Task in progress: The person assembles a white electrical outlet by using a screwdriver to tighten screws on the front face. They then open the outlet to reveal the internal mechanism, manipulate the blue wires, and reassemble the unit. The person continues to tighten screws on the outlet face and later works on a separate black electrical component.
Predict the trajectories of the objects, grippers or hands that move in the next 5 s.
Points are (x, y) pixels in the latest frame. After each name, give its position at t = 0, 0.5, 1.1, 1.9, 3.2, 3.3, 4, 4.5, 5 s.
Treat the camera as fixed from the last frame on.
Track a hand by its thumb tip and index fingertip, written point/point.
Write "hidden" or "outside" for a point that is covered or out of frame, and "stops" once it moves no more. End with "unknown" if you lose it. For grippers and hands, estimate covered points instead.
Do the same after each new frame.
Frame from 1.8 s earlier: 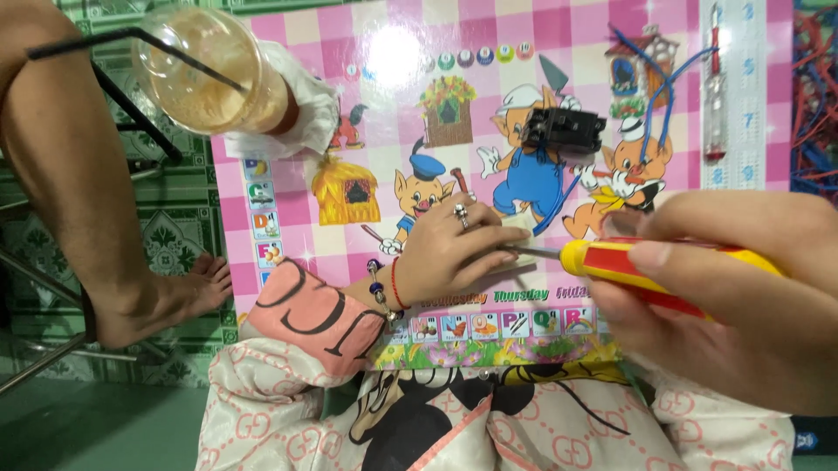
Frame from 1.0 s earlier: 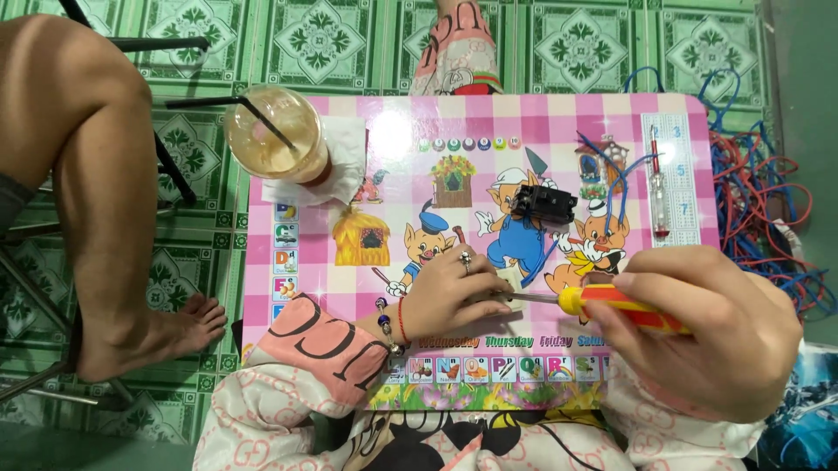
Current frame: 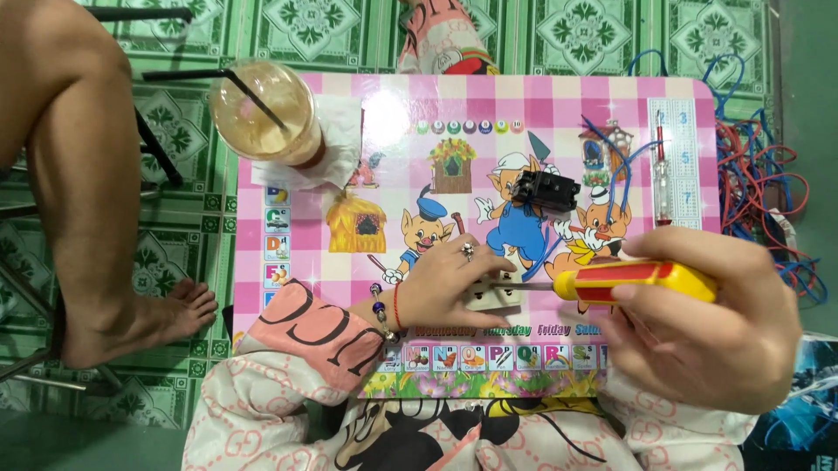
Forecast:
red and yellow screwdriver: (600, 283) (603, 320) (612, 322) (606, 318) (601, 315) (602, 321) (607, 295) (586, 309) (606, 328)
left hand: (506, 321)/(509, 268) (504, 316)/(508, 274) (499, 318)/(503, 282) (490, 307)/(497, 288) (483, 305)/(500, 284) stops
right hand: (601, 301)/(633, 291) (618, 370)/(645, 305) (626, 371)/(658, 292) (637, 365)/(646, 294) (611, 379)/(639, 287) (640, 371)/(648, 303) (597, 342)/(640, 259) (603, 367)/(608, 315) (640, 370)/(593, 327)

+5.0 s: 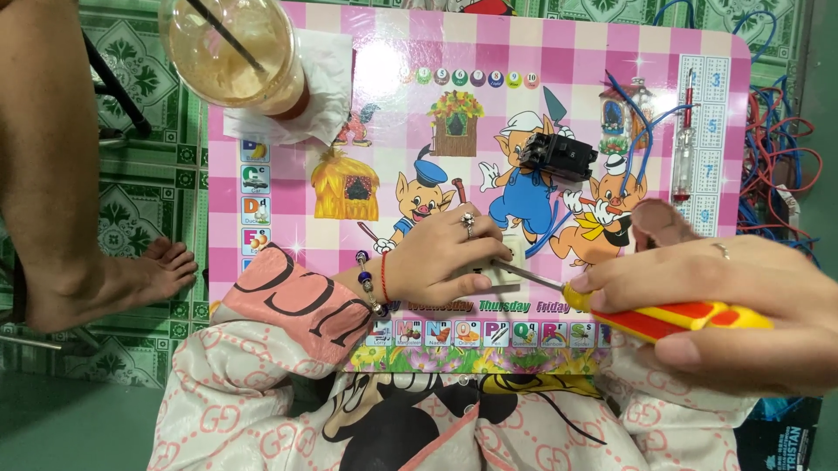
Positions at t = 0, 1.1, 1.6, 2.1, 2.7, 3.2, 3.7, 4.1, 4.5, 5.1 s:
red and yellow screwdriver: (628, 314) (613, 314) (771, 315) (707, 301) (670, 311) (647, 311) (648, 314) (624, 301) (623, 299) (623, 283)
left hand: (492, 279)/(506, 256) (493, 273)/(508, 252) (409, 179)/(446, 175) (450, 201)/(445, 197) (468, 271)/(469, 266) (447, 305)/(461, 266) (448, 277)/(473, 245) (451, 273)/(476, 247) stops
right hand: (663, 361)/(615, 312) (635, 352)/(646, 334) (731, 300)/(733, 286) (752, 333)/(785, 280) (721, 340)/(688, 276) (668, 349)/(744, 320) (678, 348)/(710, 305) (648, 348)/(719, 308) (644, 349)/(711, 303) (610, 316)/(692, 276)

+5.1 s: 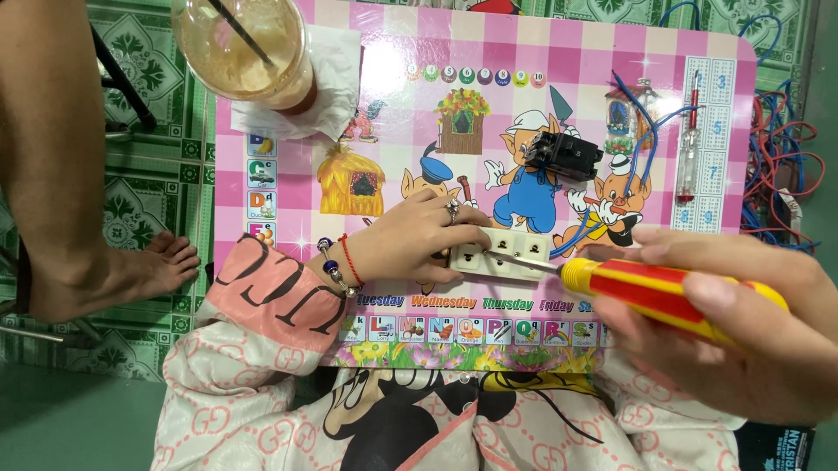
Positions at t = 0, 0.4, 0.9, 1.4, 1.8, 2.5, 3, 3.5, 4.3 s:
red and yellow screwdriver: (628, 284) (623, 274) (609, 283) (619, 279) (619, 261) (615, 297) (615, 291) (616, 274) (608, 289)
right hand: (614, 317)/(700, 278) (581, 304)/(716, 273) (565, 311)/(699, 275) (626, 315)/(659, 224) (626, 299)/(695, 217) (577, 335)/(701, 298) (598, 318)/(702, 279) (614, 302)/(604, 250) (559, 335)/(641, 301)

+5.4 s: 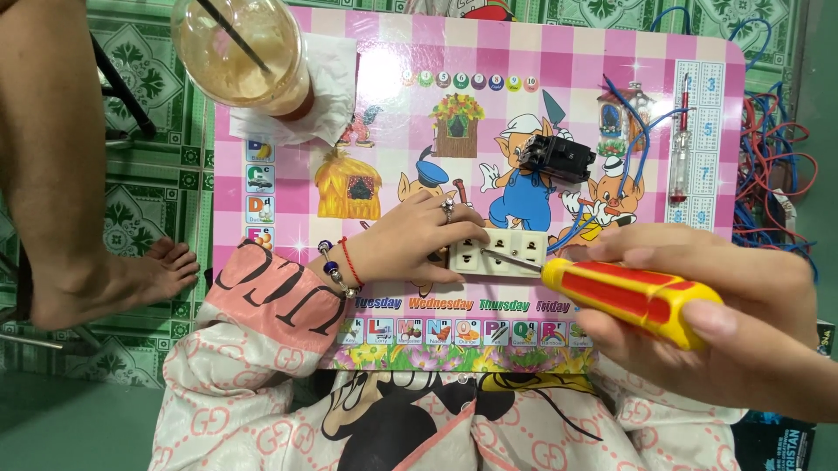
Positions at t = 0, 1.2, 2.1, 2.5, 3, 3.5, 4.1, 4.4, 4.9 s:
right hand: (584, 329)/(651, 270) (565, 320)/(619, 226) (591, 327)/(668, 275) (588, 304)/(675, 263) (598, 306)/(675, 274) (600, 312)/(664, 261) (595, 307)/(668, 265) (570, 290)/(671, 256) (608, 319)/(660, 270)

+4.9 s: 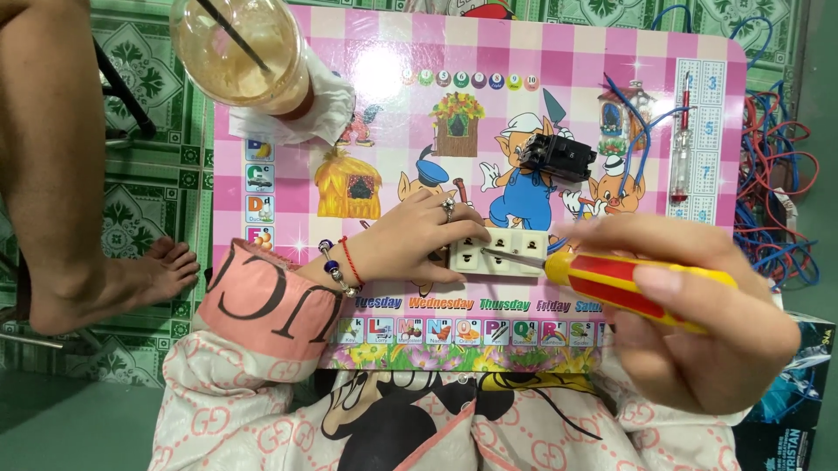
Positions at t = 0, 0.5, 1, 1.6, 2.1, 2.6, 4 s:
red and yellow screwdriver: (605, 279) (600, 299) (603, 303) (604, 303) (608, 302) (611, 302) (602, 301)
right hand: (609, 321)/(662, 272) (570, 344)/(670, 293) (569, 337)/(670, 293) (570, 337)/(659, 291) (570, 327)/(676, 282) (577, 322)/(684, 283) (568, 329)/(680, 297)

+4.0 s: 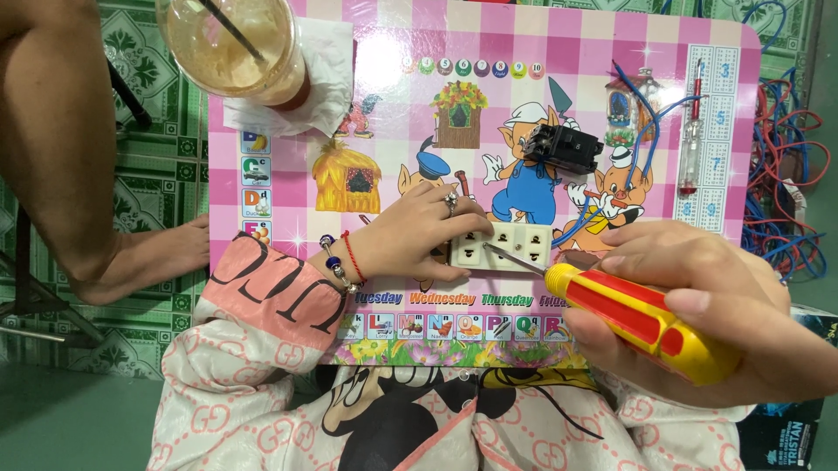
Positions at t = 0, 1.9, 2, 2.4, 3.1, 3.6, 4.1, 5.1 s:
red and yellow screwdriver: (608, 301) hidden (732, 157) (663, 119) (583, 123) (592, 130) stops
white electrical outlet with blue wires: (500, 246) (439, 226) (450, 222) (439, 206) (414, 197) (378, 178) stops
black electrical component: (564, 148) (564, 148) (564, 148) (564, 148) (564, 148) (554, 198) (549, 203) (543, 207)
left hand: (464, 272)/(485, 232) (418, 247)/(445, 192) (451, 252)/(471, 199) (488, 251)/(498, 227) (496, 233)/(502, 223) (475, 201)/(475, 199) (475, 202)/(476, 204) (479, 205)/(479, 205)

